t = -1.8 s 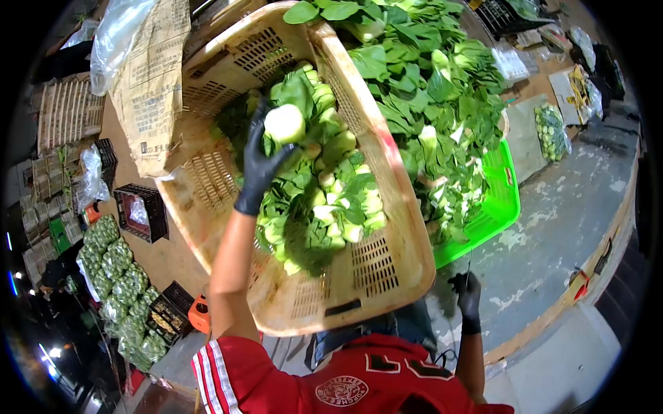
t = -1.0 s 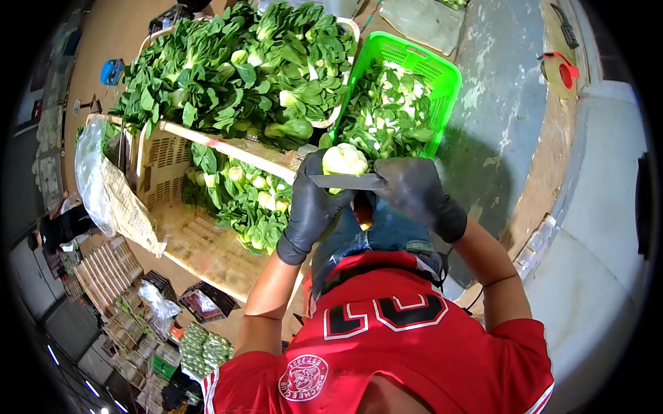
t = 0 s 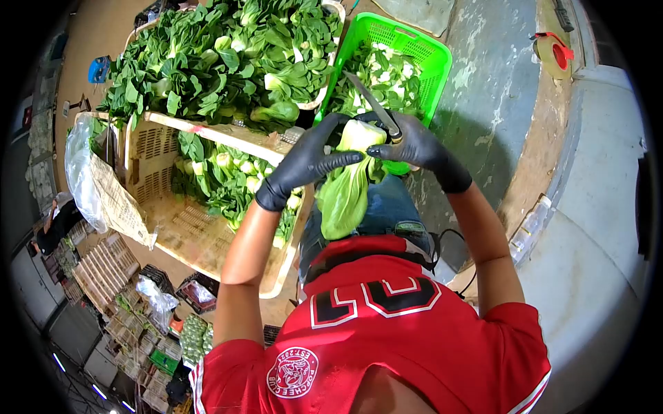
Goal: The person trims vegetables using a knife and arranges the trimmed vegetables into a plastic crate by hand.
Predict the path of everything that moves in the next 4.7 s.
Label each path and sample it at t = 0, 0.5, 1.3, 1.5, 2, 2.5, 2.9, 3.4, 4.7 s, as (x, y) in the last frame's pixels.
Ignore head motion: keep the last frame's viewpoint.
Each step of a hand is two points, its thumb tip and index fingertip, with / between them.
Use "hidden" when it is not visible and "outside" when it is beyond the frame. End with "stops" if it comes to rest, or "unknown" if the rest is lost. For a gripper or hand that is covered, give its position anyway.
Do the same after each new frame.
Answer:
knife: (375, 107) (401, 110) (403, 78) (384, 80) (373, 111) (367, 135) (246, 180) (354, 151) (394, 97)
bok choy: (349, 174) (395, 186) (186, 115) (89, 99) hidden hidden hidden hidden hidden
bok choy: hidden hidden hidden hidden (181, 142) (180, 155) (221, 180) (335, 151) (395, 174)
left hand: (362, 159)/(351, 120) (370, 119)/(372, 107) (160, 110)/(178, 95) (85, 127)/(94, 115) (193, 136)/(183, 133) (188, 157)/(169, 151) (233, 186)/(213, 166) (346, 166)/(327, 138) (358, 121)/(359, 118)
right hand: (372, 157)/(363, 122) (406, 151)/(400, 129) (399, 99)/(406, 80) (385, 96)/(391, 90) (372, 122)/(373, 118) (359, 139)/(360, 141) (260, 169)/(262, 162) (362, 153)/(372, 151) (406, 150)/(388, 121)

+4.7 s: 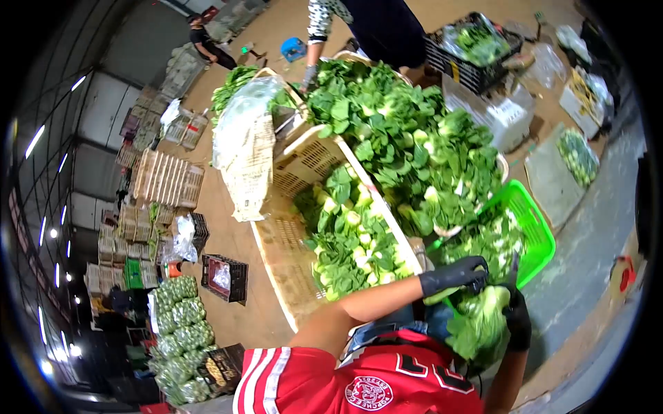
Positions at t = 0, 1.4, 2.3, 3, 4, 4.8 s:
knife: (513, 273) (483, 254) (443, 255) (468, 289) (506, 276) (344, 99)
bok choy: hidden hidden (335, 229) (452, 283) (491, 315) (357, 136)
left hand: (487, 276)/(485, 273) (295, 140)/(294, 136) (337, 224)/(328, 207) (453, 296)/(455, 265) (480, 287)/(486, 278) (321, 223)/(316, 218)
right hand: (498, 310)/(499, 286) (479, 264)/(483, 271) (433, 266)/(439, 269) (474, 290)/(479, 294) (495, 304)/(496, 282) (345, 106)/(342, 108)

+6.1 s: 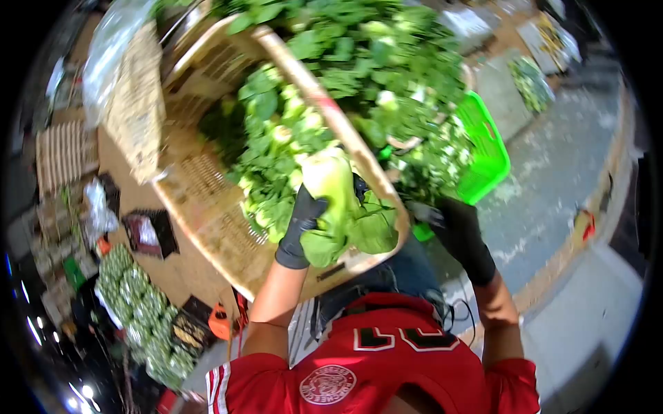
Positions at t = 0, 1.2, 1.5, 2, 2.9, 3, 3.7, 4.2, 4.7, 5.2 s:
knife: (425, 213) (512, 210) (514, 211) (447, 173) (495, 186) (485, 180) (457, 190) (415, 216) (475, 219) (529, 212)
bok choy: (337, 199) (480, 243) (467, 229) (421, 191) hidden hidden hidden hidden hidden hidden
bok choy: hidden hidden hidden hidden hidden (215, 100) (232, 117) (376, 208) (466, 255) (446, 228)
left hand: (325, 197)/(329, 164) (494, 244)/(491, 213) (471, 201)/(472, 201) (434, 181)/(418, 162) (173, 39)/(176, 35) (196, 86)/(196, 84) (240, 121)/(229, 108) (397, 208)/(382, 165) (487, 268)/(488, 237) (473, 202)/(468, 196)
right hand: (427, 221)/(436, 215) (501, 238)/(499, 231) (506, 222)/(513, 212) (438, 200)/(441, 191) (481, 200)/(482, 197) (474, 193)/(479, 185) (449, 202)/(451, 194) (432, 215)/(441, 210) (473, 235)/(474, 237) (510, 226)/(510, 216)

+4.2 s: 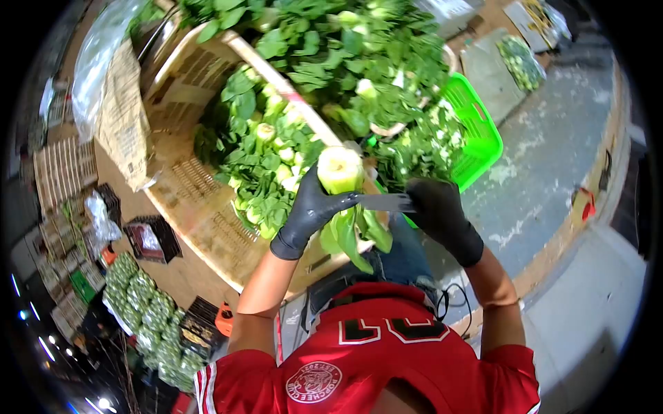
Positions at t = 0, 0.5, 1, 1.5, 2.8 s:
knife: (384, 203) (462, 203) (518, 192) (472, 148) (534, 250)
bok choy: (345, 197) (447, 240) (425, 214) outside hidden
left hand: (360, 195)/(345, 154) (470, 254)/(469, 221) (449, 184)/(446, 178) outside outside
right hand: (402, 200)/(411, 194) (462, 219)/(463, 221) (497, 208)/(497, 198) (469, 164)/(487, 152) (523, 259)/(523, 264)

